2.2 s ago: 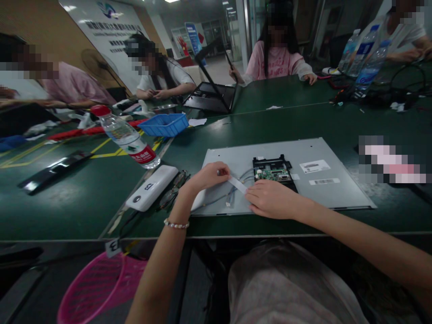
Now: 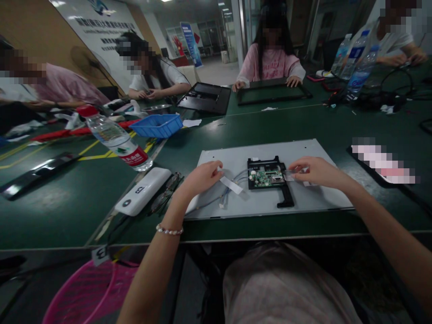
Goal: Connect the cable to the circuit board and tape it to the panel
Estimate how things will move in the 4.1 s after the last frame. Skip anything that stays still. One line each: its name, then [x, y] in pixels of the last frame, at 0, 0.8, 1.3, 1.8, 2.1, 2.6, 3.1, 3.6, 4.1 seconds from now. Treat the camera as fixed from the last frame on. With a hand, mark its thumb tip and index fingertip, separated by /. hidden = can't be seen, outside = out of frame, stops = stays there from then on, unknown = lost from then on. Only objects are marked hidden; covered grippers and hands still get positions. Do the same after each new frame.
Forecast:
long white tape strip: [231, 184] [231, 185] [232, 186] [231, 184] [217, 176] hidden hidden hidden hidden
short white tape piece: [289, 177] [299, 165] [299, 166] [299, 166] [299, 167] [299, 167] hidden hidden hidden
pale translucent tape strip: [254, 159] [254, 159] [257, 159] [264, 155] [281, 150] [281, 152] [266, 155] [261, 157] hidden
left hand: [223, 173]/[224, 170] [225, 173]/[225, 172] [227, 179]/[224, 179] [223, 174]/[225, 175] [218, 166]/[221, 167] [256, 177]/[255, 155] [258, 190]/[261, 156] [259, 189]/[259, 153] [259, 189]/[259, 152]
right hand: [294, 175]/[289, 172] [298, 158]/[296, 155] [258, 162]/[255, 158] [264, 154]/[261, 156] [281, 148]/[278, 149] [282, 150]/[279, 152] [269, 152]/[266, 154] [265, 156]/[262, 159] [261, 159]/[257, 161]

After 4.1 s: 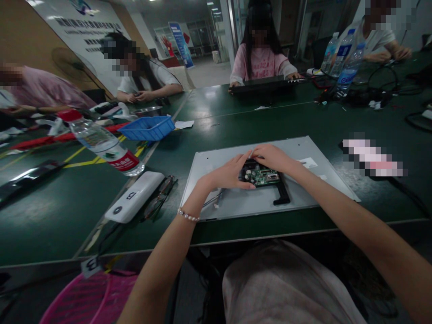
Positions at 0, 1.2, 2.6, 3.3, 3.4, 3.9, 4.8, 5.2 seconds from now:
right hand: [255, 158]/[251, 161] [264, 152]/[258, 152] [285, 172]/[283, 171] [284, 174]/[281, 173] [284, 174]/[281, 173] [284, 175]/[281, 174] [284, 166]/[282, 169] [286, 162]/[283, 163]

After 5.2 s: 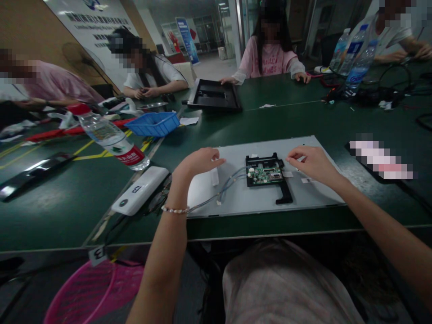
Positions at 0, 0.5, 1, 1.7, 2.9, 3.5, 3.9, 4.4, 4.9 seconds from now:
long white tape strip: [215, 176] [216, 179] [216, 179] [217, 178] [229, 185] [231, 184] [232, 185] [231, 184] [236, 187]
left hand: [226, 162]/[220, 160] [217, 174]/[218, 174] [218, 174]/[216, 173] [220, 172]/[217, 172] [227, 173]/[226, 176] [232, 182]/[232, 177] [234, 186]/[231, 178] [234, 188]/[227, 173] [233, 179]/[225, 168]
right hand: [290, 161]/[287, 162] [281, 164]/[276, 168] unknown

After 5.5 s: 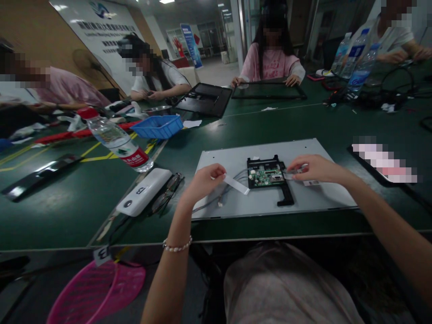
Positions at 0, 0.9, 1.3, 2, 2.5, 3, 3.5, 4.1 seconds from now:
long white tape strip: [236, 184] hidden hidden [222, 168] stops
short white tape piece: [289, 176] [298, 167] [298, 167] [297, 165] [297, 165] hidden hidden hidden
pale translucent tape strip: [255, 158] [255, 159] hidden hidden [255, 153] [264, 157] hidden hidden
left hand: [225, 177]/[226, 176] [256, 161]/[258, 158] [257, 150]/[258, 152] [263, 157]/[265, 158] [253, 150]/[254, 151] [252, 180]/[252, 150] [253, 190]/[253, 156] [254, 189]/[253, 156]
right hand: [294, 177]/[288, 173] [300, 165]/[298, 166] [299, 165]/[298, 166] [297, 166]/[293, 158] [298, 163]/[293, 159] [270, 162]/[265, 156] [266, 159]/[264, 161] [267, 153]/[264, 154]

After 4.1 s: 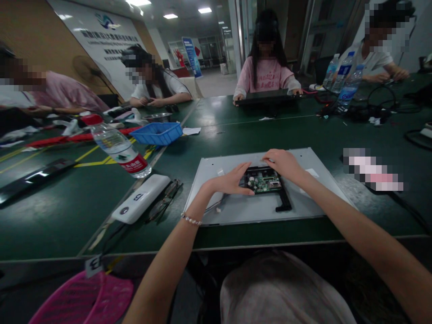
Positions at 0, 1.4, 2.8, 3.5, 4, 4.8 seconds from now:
short white tape piece: hidden hidden [294, 176] [292, 176] [287, 182] [286, 184]
left hand: [253, 195]/[252, 163] [253, 196]/[253, 163] [260, 189]/[261, 163] [259, 181]/[258, 167] [265, 181]/[266, 163] [281, 199]/[284, 185]
right hand: [266, 161]/[262, 162] [258, 168]/[253, 169] [298, 176]/[292, 174] [295, 174]/[291, 174] [290, 182]/[286, 180] [287, 182]/[283, 181]

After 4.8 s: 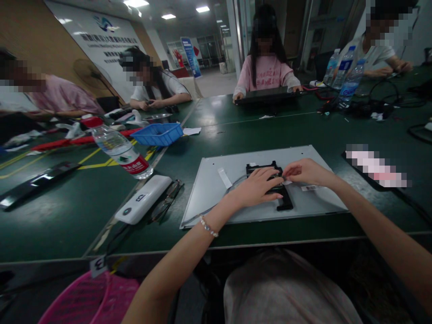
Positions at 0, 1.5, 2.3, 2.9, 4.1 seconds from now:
left hand: [282, 198]/[285, 183] [281, 198]/[287, 181] [280, 196]/[286, 178] [226, 170]/[225, 160] [222, 171]/[223, 174]
right hand: [288, 180]/[283, 179] [287, 180]/[285, 181] [287, 178]/[285, 178] [289, 169]/[286, 171] [279, 175]/[272, 178]

